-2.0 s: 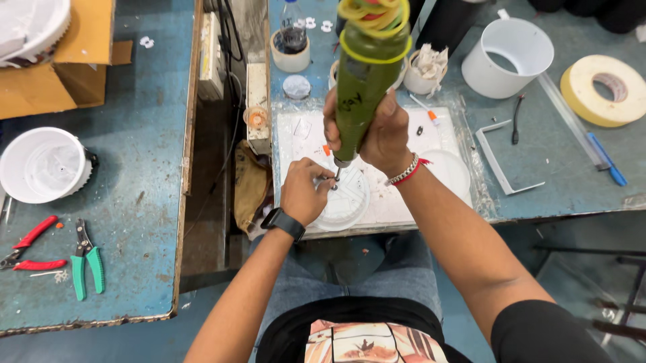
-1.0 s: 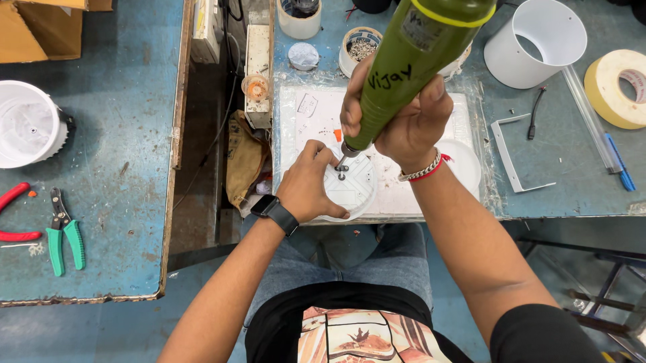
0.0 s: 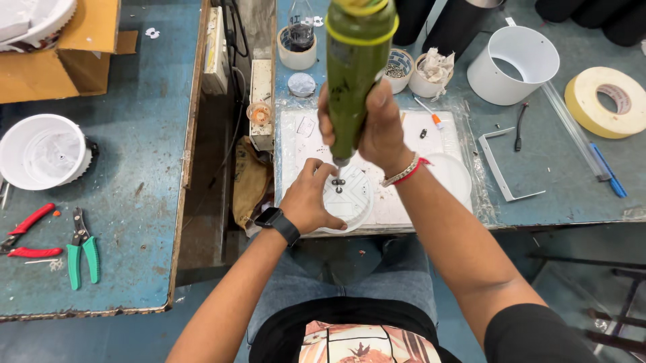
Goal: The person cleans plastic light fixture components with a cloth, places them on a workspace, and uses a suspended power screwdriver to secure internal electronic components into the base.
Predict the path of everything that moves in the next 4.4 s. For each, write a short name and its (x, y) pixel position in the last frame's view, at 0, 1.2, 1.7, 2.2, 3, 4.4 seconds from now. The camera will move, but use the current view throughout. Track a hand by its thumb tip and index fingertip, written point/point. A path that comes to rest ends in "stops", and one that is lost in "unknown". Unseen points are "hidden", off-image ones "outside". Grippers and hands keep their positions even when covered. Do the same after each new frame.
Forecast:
green electric screwdriver: (354, 79) outside stops
round white LED light housing: (341, 200) (373, 224) (378, 217) (396, 224) (344, 202) (364, 224)
crumpled white cloth: (436, 67) (436, 67) (436, 67) (436, 67) (439, 63) (356, 165)
left hand: (342, 228)/(335, 175) (317, 277)/(353, 185) (301, 254)/(347, 186) (337, 226)/(337, 158) (318, 201)/(320, 184) (350, 215)/(346, 193)
right hand: (387, 94)/(326, 103) (464, 183)/(417, 165) (476, 215)/(418, 187) (466, 211)/(428, 191) (447, 70)/(449, 53) (373, 178)/(360, 165)

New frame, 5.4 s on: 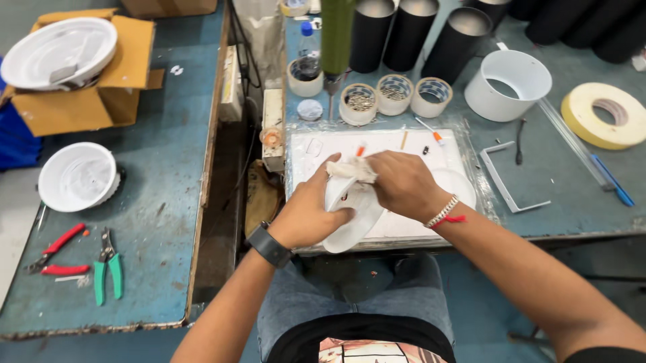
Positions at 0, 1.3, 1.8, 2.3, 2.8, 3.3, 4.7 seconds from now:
round white LED light housing: (352, 212) (360, 153) (324, 215) (319, 203) (306, 218) (324, 242) (375, 262)
crumpled white cloth: (352, 170) (326, 247) (360, 199) (324, 226) (336, 216) (343, 205) (366, 189)
left hand: (350, 209)/(335, 147) (338, 157)/(321, 125) (329, 199)/(338, 189) (315, 206)/(338, 196) (331, 199)/(362, 184) (323, 206)/(367, 196) (342, 210)/(375, 205)
right hand: (375, 171)/(372, 159) (333, 230)/(325, 221) (374, 206)/(372, 171) (348, 244)/(315, 224) (359, 233)/(331, 208) (357, 225)/(327, 202) (379, 196)/(362, 201)

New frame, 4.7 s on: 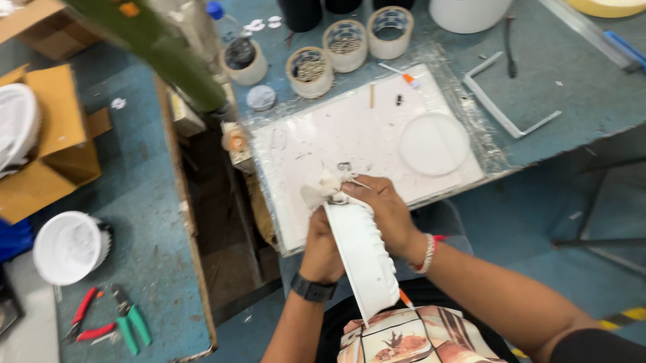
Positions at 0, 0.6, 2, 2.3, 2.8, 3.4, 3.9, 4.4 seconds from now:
round white LED light housing: (363, 257) (335, 244) (280, 211) (288, 210) (316, 194) (322, 200) (321, 199) (312, 205)
crumpled white cloth: (328, 189) (360, 166) (390, 24) (390, 24) (390, 24) (390, 24) hidden hidden
translucent white diffuser disc: (434, 143) (434, 143) (482, 103) (627, 109) (334, 193) (336, 196) (330, 203) (319, 207)
left hand: (314, 212)/(350, 194) (305, 209)/(338, 197) (245, 221)/(259, 194) (257, 223)/(266, 194) (306, 201)/(291, 175) (329, 219)/(298, 193) (331, 215)/(302, 188) (313, 222)/(290, 194)
right hand: (347, 189)/(331, 198) (370, 161)/(367, 142) (523, 126)/(528, 122) outside (369, 198)/(362, 164) (330, 219)/(352, 167) (324, 229)/(333, 205) (313, 238)/(334, 187)

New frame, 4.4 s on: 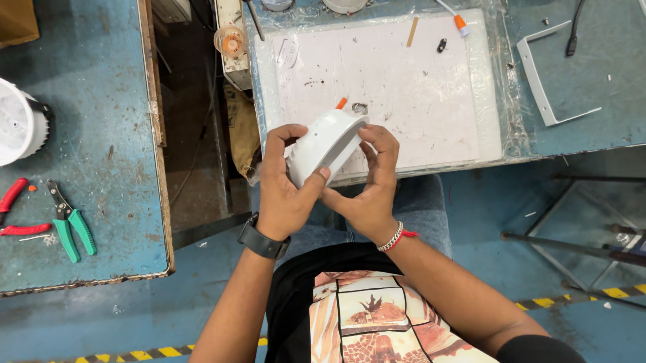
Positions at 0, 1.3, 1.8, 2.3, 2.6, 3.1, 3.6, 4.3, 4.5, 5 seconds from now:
round white LED light housing: (326, 148) (312, 147) (315, 154) (335, 154) (342, 153) (342, 160) (343, 160) (348, 153) (353, 154) (354, 157)
translucent white diffuser disc: (343, 153) (323, 157) (322, 160) (333, 156) hidden hidden hidden hidden hidden hidden
left hand: (323, 169)/(302, 130) (308, 154)/(289, 136) (296, 149)/(285, 133) (304, 144)/(294, 124) (309, 172)/(325, 129) (327, 169)/(335, 133) (329, 165)/(333, 132) (329, 168)/(338, 130) (329, 169)/(342, 132) (333, 172)/(345, 136)
right hand: (317, 186)/(359, 134) (305, 177)/(332, 126) (320, 172)/(342, 129) (349, 170)/(359, 139) (360, 171)/(363, 121) (371, 156)/(345, 133) (373, 156)/(344, 131) (411, 138)/(399, 133) (429, 78)/(430, 69) (410, 106)/(404, 105)

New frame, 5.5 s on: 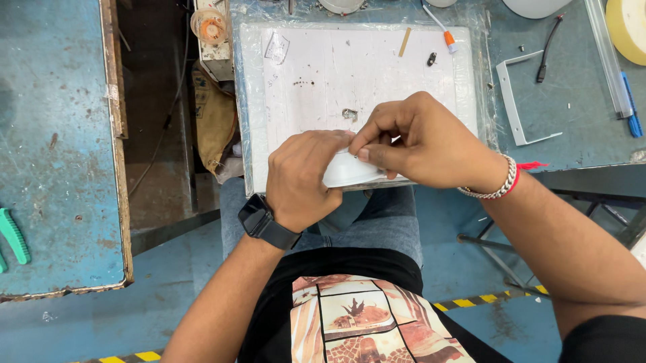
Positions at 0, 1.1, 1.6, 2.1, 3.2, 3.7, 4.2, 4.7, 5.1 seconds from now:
green electric screwdriver: (270, 11) (270, 11) (270, 11) outside outside outside outside stops
round white LED light housing: (351, 165) (354, 148) (353, 147) (348, 141) (349, 136) (347, 139) (344, 113) (359, 142) (369, 149)
left hand: (332, 172)/(348, 139) (360, 157)/(351, 129) (338, 164)/(343, 129) (325, 160)/(349, 111) (321, 155)/(347, 113) (319, 148)/(334, 112) (319, 141)/(249, 86) (332, 157)/(342, 76) (344, 165)/(359, 124)
right hand: (364, 154)/(356, 153) (375, 107)/(378, 101) (375, 37)/(370, 36) unknown

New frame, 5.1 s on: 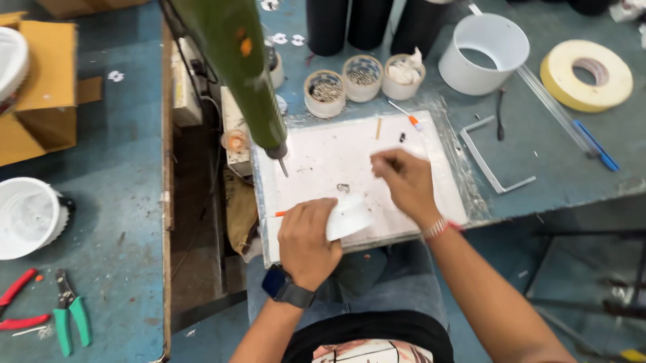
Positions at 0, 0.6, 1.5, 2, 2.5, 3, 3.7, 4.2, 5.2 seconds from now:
green electric screwdriver: (240, 66) (240, 66) (240, 66) (240, 66) (344, 114) (363, 116) (366, 113) (366, 110) outside
round white LED light housing: (345, 218) (345, 223) (339, 229) (339, 217) (333, 209) (334, 206) (333, 207) (333, 209) (324, 218)
left hand: (329, 234)/(333, 201) (325, 239)/(330, 208) (322, 239)/(327, 209) (322, 233)/(326, 202) (315, 221)/(327, 185) (318, 219)/(327, 183) (317, 220)/(325, 184) (315, 223)/(324, 188) (300, 215)/(297, 188)
right hand: (373, 168)/(369, 160) (339, 137)/(338, 139) (338, 225)/(338, 221) (299, 138)/(281, 91) (408, 95)/(327, 99) (481, 90)/(366, 111) (486, 81)/(367, 111) (462, 105)/(332, 111) (415, 171)/(420, 157)

